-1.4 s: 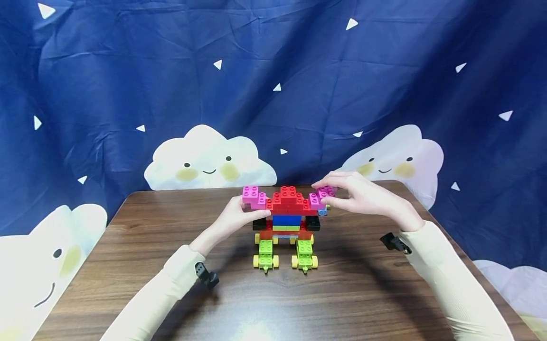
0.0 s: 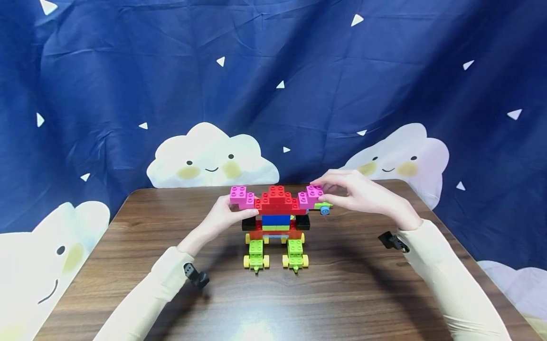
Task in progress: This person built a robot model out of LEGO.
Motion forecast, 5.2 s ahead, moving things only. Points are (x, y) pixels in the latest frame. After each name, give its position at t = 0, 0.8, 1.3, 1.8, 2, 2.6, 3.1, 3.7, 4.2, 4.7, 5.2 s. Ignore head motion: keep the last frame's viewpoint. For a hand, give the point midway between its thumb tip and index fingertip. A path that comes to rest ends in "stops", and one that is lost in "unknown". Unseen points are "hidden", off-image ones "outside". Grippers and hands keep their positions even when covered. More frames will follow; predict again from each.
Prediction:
multicolored LEGO robot model: (276, 223) (263, 221) (258, 219) (256, 217) stops
left hand: (263, 205) (248, 203) (244, 202) (242, 200) stops
right hand: (322, 194) (306, 195) (300, 191) (297, 186) (295, 185) (295, 183) (306, 183) (301, 211) (296, 219) (296, 223) (300, 221)

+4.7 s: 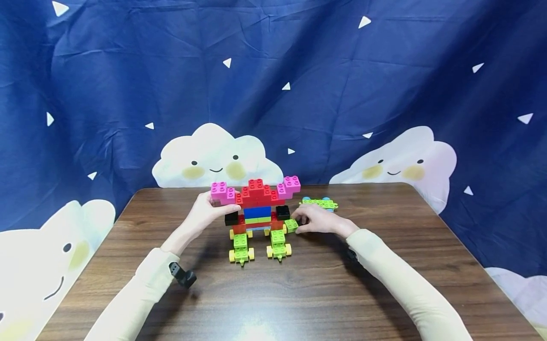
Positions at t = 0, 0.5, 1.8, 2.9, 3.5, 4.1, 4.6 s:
small lime green square brick: (291, 225) (295, 225) (284, 168) (255, 178) stops
right hand: (300, 225) (305, 223) (294, 169) (262, 180) stops

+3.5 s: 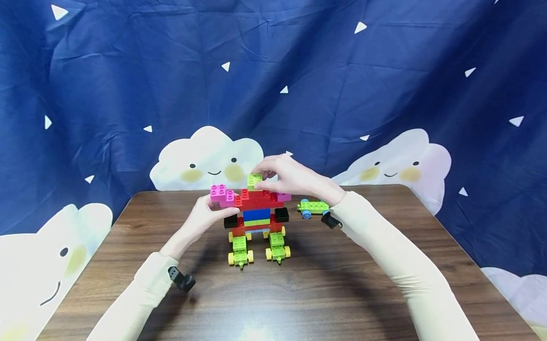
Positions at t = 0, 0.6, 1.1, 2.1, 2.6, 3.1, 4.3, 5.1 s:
right hand: (259, 184) (259, 184) (259, 182) (261, 188) (262, 189) (261, 190) (316, 201) (317, 206)

